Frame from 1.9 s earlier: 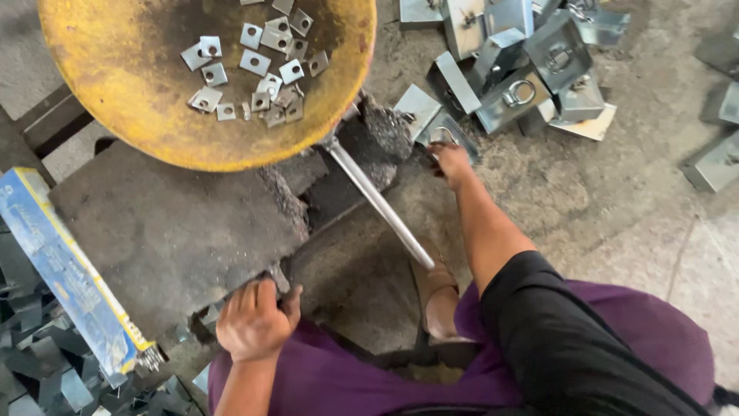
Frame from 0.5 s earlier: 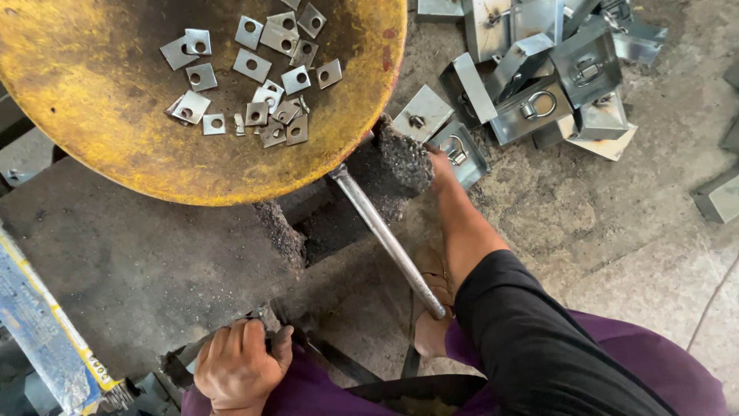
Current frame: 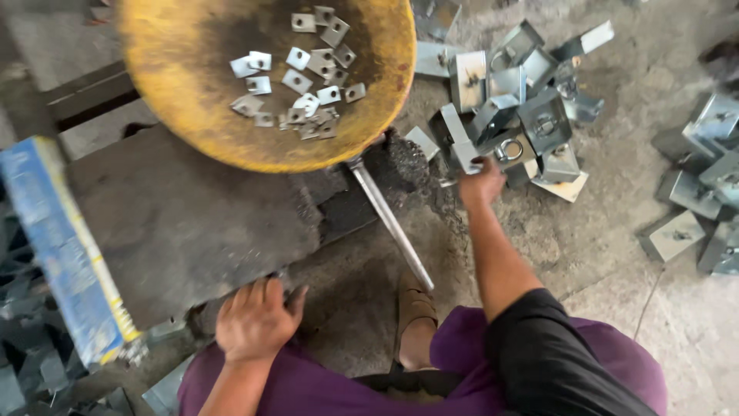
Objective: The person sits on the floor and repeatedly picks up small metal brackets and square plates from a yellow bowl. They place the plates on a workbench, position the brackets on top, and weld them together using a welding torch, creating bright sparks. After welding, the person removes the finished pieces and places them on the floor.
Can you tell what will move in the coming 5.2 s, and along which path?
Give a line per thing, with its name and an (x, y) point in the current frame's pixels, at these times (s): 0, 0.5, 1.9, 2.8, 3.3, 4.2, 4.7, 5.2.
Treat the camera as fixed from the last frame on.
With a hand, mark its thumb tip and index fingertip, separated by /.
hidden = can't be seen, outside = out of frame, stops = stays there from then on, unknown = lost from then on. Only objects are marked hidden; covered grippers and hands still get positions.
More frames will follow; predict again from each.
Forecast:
galvanized metal box with ring latch: (466, 159) (507, 51) (245, 264) (250, 277) (252, 275) (248, 270) (250, 271) (262, 280)
yellow bowl of small plates: (269, 52) (269, 52) (269, 52) (269, 52) (295, 42) (312, 46) (331, 15) (290, 83)
left hand: (304, 286)/(274, 292) (324, 275)/(302, 272) (223, 311)/(213, 302) (202, 310)/(195, 304) (203, 303)/(200, 299) (208, 299)/(203, 294) (205, 302)/(199, 296) (264, 322)/(178, 270)
right hand: (463, 171)/(476, 161) (586, 90)/(615, 51) (297, 251)/(298, 215) (375, 40)/(380, 22) (427, 19)/outside (426, 59)/(426, 41) (438, 25)/(445, 11) (310, 179)/(292, 160)

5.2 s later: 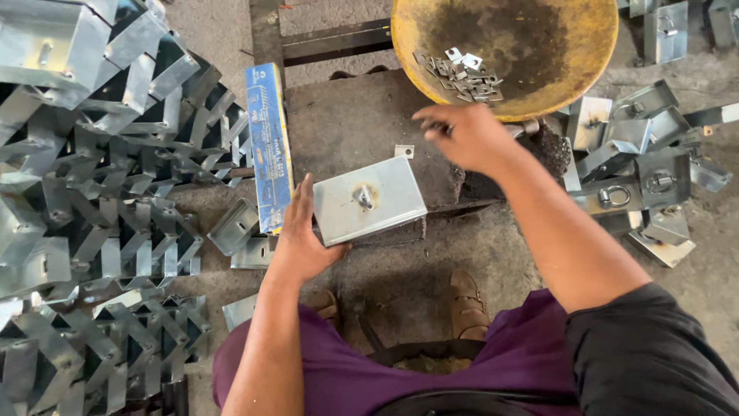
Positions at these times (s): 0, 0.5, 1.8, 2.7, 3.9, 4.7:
galvanized metal box with ring latch: (368, 201) (354, 211) (366, 201) stops
small square plate with hole: (404, 151) (409, 139) hidden (390, 247) (369, 232) (365, 220)
left hand: (349, 245)/(305, 172) (332, 263)/(299, 186) (359, 231)/(311, 174) (376, 227)/(399, 225) (369, 234)/(368, 234) (364, 225)/(364, 221)
right hand: (431, 135)/(420, 116) (416, 147)/(402, 126) (456, 53)/(451, 42) (404, 242)/(404, 235) (604, 230)/(616, 213) outside

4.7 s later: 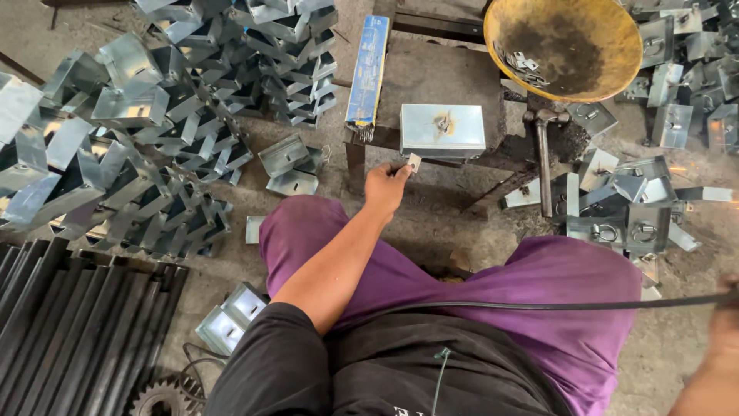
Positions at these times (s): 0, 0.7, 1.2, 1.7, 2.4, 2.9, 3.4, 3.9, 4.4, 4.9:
small square plate with hole: (413, 162) (401, 153) (401, 156) (403, 154) hidden hidden (405, 149) (405, 154) (416, 150) (416, 150)
welding electrode holder with rod: (732, 296) (577, 220) (544, 236) (541, 229) (544, 225) (544, 222) (564, 220) (554, 218) (417, 256) (412, 239)
left hand: (408, 169)/(407, 169) (398, 160)/(399, 171) (399, 162)/(398, 173) (400, 160)/(397, 173) (402, 157)/(403, 159) (402, 157)/(402, 158) (402, 155)/(398, 168) (406, 160)/(404, 175) (440, 229)/(434, 217) (439, 227)/(433, 216)
right hand: outside (532, 245)/(603, 198) (502, 259)/(563, 217) (499, 256)/(561, 213) (503, 252)/(560, 208) (504, 252)/(557, 208) (514, 250)/(574, 213) (496, 255)/(570, 205) (422, 294)/(415, 248) (415, 283)/(410, 234)

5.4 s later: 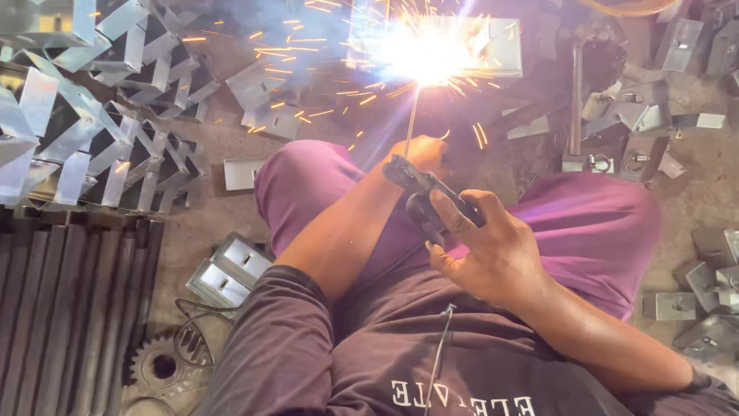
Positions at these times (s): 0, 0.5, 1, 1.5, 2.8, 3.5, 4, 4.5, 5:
galvanized metal box with ring latch: (471, 49) (471, 49) (471, 49) (471, 49) (467, 73) (465, 50) (458, 60) (457, 47) (457, 47)
small square plate with hole: (435, 86) (435, 86) (435, 86) (435, 86) (493, 37) (481, 4) (484, 23) (483, 9) (483, 9)
welding electrode holder with rod: (432, 198) (431, 194) (436, 189) (676, 122) (615, 156) (618, 144) (570, 166) (558, 156) (559, 151)
left hand: (448, 172)/(438, 162) (446, 172)/(437, 160) (441, 168)/(435, 161) (461, 167)/(463, 159) (426, 24)/(382, 54) (412, 99)/(420, 8) (410, 76)/(393, 27) (393, 172)/(403, 159) (408, 161)/(407, 153)
right hand: (434, 246)/(435, 194) (435, 250)/(435, 189) (438, 247)/(442, 177) (700, 128)/(671, 110) (637, 151)/(616, 144) (593, 142)/(616, 130) (534, 171)/(588, 142) (522, 164)/(567, 138) (524, 158)/(573, 129)

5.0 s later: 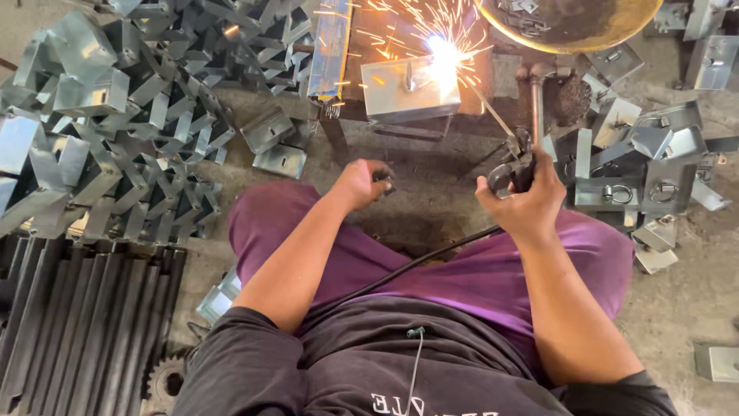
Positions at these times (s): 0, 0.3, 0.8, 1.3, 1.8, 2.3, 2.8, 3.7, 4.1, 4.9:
small square plate with hole: hidden hidden (387, 138) (370, 113) (368, 113) (369, 112) hidden hidden hidden (364, 109)
welding electrode holder with rod: (513, 170) (514, 170) (526, 166) (514, 184) (509, 180) (510, 180) (512, 176) (513, 175) (511, 175) (374, 233)
left hand: (388, 186)/(388, 178) (395, 185)/(391, 179) (382, 144)/(380, 148) (379, 121)/(378, 135) (380, 120)/(382, 132) (380, 120)/(380, 133) (381, 117)/(380, 123) (378, 114)/(381, 118) (380, 117)/(383, 121) (431, 211)/(429, 189)
right hand: (482, 178)/(522, 148) (482, 178)/(522, 149) (490, 176)/(529, 160) (475, 199)/(524, 158) (472, 198)/(522, 157) (473, 197)/(517, 154) (479, 193)/(522, 153) (477, 193)/(518, 151) (480, 190)/(515, 157) (372, 254)/(373, 205)

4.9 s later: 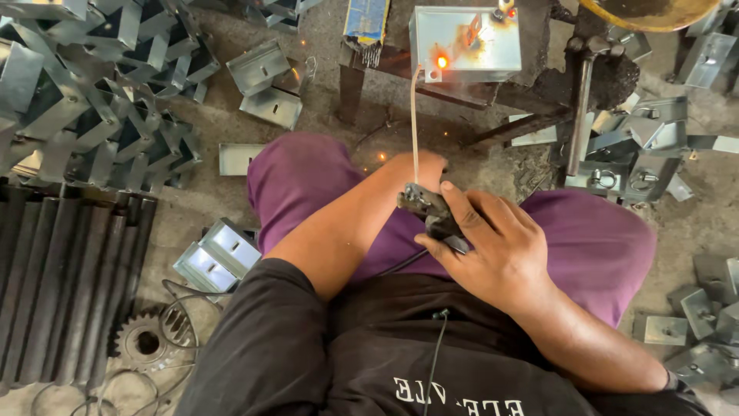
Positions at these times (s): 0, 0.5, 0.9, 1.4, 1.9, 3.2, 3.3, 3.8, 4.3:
galvanized metal box with ring latch: (465, 43) (465, 43) (465, 43) (465, 43) (465, 43) (453, 56) (456, 83) outside hidden
welding electrode holder with rod: (436, 216) (415, 195) (404, 196) (408, 192) (410, 188) (589, 299) (574, 314) (553, 325) (566, 337)
left hand: (447, 191)/(446, 168) (454, 185)/(455, 166) (456, 182)/(457, 163) (458, 181)/(459, 162) (460, 180)/(462, 163) (425, 54)/(422, 64) (426, 74)/(418, 85) outside (522, 81)/(515, 73)
right hand: (424, 238)/(446, 185) (408, 220)/(424, 167) (401, 221)/(410, 164) (404, 216)/(415, 162) (405, 214)/(417, 157) (597, 299)/(577, 299) (587, 307)/(568, 308) (564, 316)/(551, 326) (608, 326)/(597, 340)

